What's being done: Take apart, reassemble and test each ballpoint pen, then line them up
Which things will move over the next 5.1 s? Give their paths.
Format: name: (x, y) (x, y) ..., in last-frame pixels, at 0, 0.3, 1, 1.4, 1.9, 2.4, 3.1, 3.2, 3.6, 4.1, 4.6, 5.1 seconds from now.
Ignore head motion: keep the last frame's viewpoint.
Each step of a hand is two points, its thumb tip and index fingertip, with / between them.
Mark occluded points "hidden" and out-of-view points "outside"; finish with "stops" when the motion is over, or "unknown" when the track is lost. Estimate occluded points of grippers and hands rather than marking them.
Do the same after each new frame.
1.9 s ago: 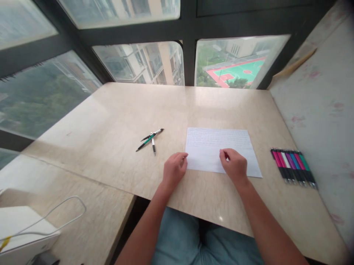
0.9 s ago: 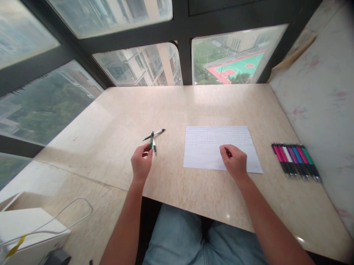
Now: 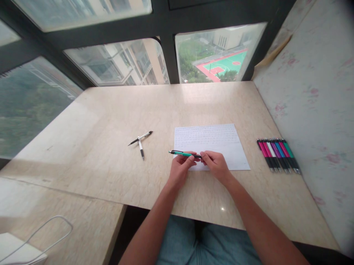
green pen barrel with black clip: (181, 153) (180, 156) (179, 153) (178, 153) (178, 153) (177, 152) (170, 152) (169, 152) (168, 152) (172, 153) (173, 152) (168, 151)
black rubber pen grip: (196, 156) (197, 156) (194, 157) (194, 154) (195, 154) (193, 153) (187, 153) (186, 153) (186, 154) (189, 155) (192, 155) (202, 146)
small silver pen tip: hidden hidden hidden (199, 154) (200, 154) (199, 153) (200, 151) (199, 150) (195, 144) stops
left hand: (194, 157)/(194, 154) (194, 159)/(194, 155) (191, 156)/(191, 155) (190, 155)/(190, 153) (190, 155)/(190, 152) (189, 154)/(188, 152) (184, 154)/(181, 151) (183, 154)/(180, 151) (183, 155)/(181, 152) (188, 158)/(185, 155) (184, 155)/(183, 153) (180, 152)/(179, 152)
right hand: (201, 153)/(203, 164) (202, 152)/(204, 164) (199, 157)/(200, 164) (199, 156)/(197, 154) (199, 156)/(198, 153) (200, 155)/(199, 155) (202, 151)/(201, 152) (200, 150)/(199, 151) (196, 145)/(193, 146) (193, 153)/(190, 152) (192, 157)/(188, 156) (202, 148)/(200, 143)

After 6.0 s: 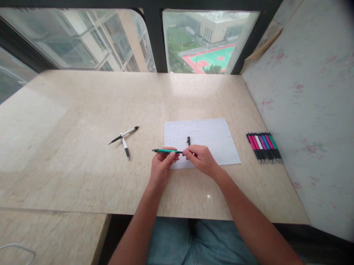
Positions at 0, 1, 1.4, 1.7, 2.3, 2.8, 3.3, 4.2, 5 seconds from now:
black inner pen tube: (180, 152) (181, 151) (183, 151) (183, 151) (184, 151) (184, 149) (185, 152) (196, 145) (195, 143)
right hand: (185, 151)/(185, 159) (186, 150)/(186, 154) (186, 150)/(187, 156) (187, 150)/(185, 154) (188, 150)/(187, 155) (190, 148)/(189, 152) (188, 149)/(189, 156) (198, 147)/(199, 144) (198, 144)/(198, 141)

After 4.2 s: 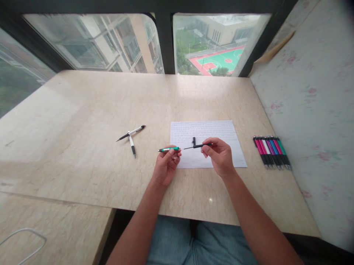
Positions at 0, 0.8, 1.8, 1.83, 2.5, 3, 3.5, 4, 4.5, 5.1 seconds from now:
green pen barrel with black clip: (169, 149) (171, 149) (169, 149) (169, 149) (168, 149) (171, 150) (173, 151) stops
left hand: (175, 150)/(174, 147) (179, 150)/(177, 148) (177, 149)/(175, 147) (177, 149)/(175, 146) (177, 149)/(175, 146) (180, 150)/(178, 148) (180, 152)/(179, 149) stops
right hand: (203, 148)/(204, 145) (203, 144)/(203, 142) (207, 144)/(208, 142) (209, 143)/(209, 141) (200, 147)/(198, 139) (201, 143)/(198, 144) (199, 147)/(196, 146) (197, 152)/(194, 152) (201, 152)/(202, 151) (204, 142)/(199, 140)

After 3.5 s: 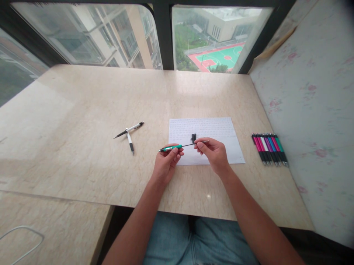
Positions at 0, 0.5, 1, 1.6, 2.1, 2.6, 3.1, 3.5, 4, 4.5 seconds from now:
green pen barrel with black clip: (171, 148) (174, 150) (174, 150) (173, 149) (173, 150) (171, 146) (171, 147) (176, 150) (176, 147) (180, 146)
thin ink refill: (191, 144) (190, 148) (192, 148) (191, 146) (193, 147) (194, 147) (199, 139) stops
left hand: (179, 149)/(177, 146) (179, 153)/(179, 150) (178, 152)/(179, 149) (179, 151)/(178, 147) (181, 151)/(181, 148) (178, 148)/(177, 146) (178, 147)/(177, 146) (186, 153)/(184, 150) (180, 148)/(180, 147) (184, 148)/(182, 146)
right hand: (197, 144)/(195, 143) (196, 149)/(193, 149) (200, 149)/(201, 148) (203, 139)/(197, 138) (207, 136)/(201, 135) (202, 150)/(200, 151) (201, 145)/(199, 138) (187, 151)/(185, 148) (189, 145)/(184, 147) (188, 146)/(185, 147)

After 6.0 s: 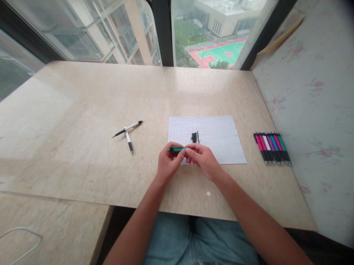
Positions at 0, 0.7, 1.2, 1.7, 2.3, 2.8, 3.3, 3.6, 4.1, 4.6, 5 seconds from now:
green pen barrel with black clip: (177, 149) (187, 141) (206, 138) (204, 136) (204, 136) (204, 136) (204, 138) (204, 137) (182, 144) (178, 144) (176, 144)
left hand: (186, 151)/(182, 149) (185, 148)/(183, 152) (185, 149)/(185, 151) (191, 157)/(191, 164) (195, 163)/(190, 175) (194, 161)/(192, 172) (193, 159)/(193, 162) (193, 158)/(193, 160) (186, 149)/(185, 147) (180, 145)/(182, 146) (178, 143)/(179, 145)
right hand: (186, 150)/(184, 151) (193, 147)/(195, 153) (207, 144)/(211, 145) (196, 148)/(198, 153) (189, 154)/(194, 163) (195, 148)/(194, 155) (205, 143)/(209, 140) (206, 142)/(209, 144) (189, 149)/(186, 153) (201, 141)/(197, 138) (200, 139)/(196, 139)

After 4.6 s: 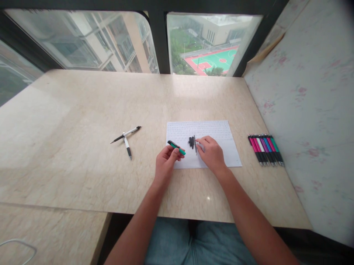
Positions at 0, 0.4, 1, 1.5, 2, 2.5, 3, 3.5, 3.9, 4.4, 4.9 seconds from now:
green pen barrel with black clip: (176, 148) (174, 148) (175, 147) (174, 147) (170, 145) (167, 144) (163, 144) (173, 146) (173, 146) (168, 145) (166, 145)
thin ink refill: (195, 144) (195, 144) (195, 144) (195, 144) (197, 143) (195, 136) (187, 146) (188, 150) (186, 150) (179, 147) (177, 147)
left hand: (179, 149)/(180, 150) (176, 147)/(177, 149) (176, 148)/(176, 148) (174, 147)/(175, 147) (170, 146)/(172, 147) (166, 145)/(169, 146) (163, 144)/(165, 146) (176, 148)/(176, 146) (175, 147)/(175, 146) (169, 145)/(170, 146) (169, 145)/(169, 146)
right hand: (199, 145)/(195, 142) (198, 143)/(194, 143) (186, 153)/(185, 151) (191, 149)/(190, 149) (205, 149)/(205, 151) (201, 144)/(200, 143) (199, 150)/(198, 151) (192, 153)/(189, 153) (188, 156)/(188, 144) (200, 144)/(195, 139) (199, 145)/(197, 143)

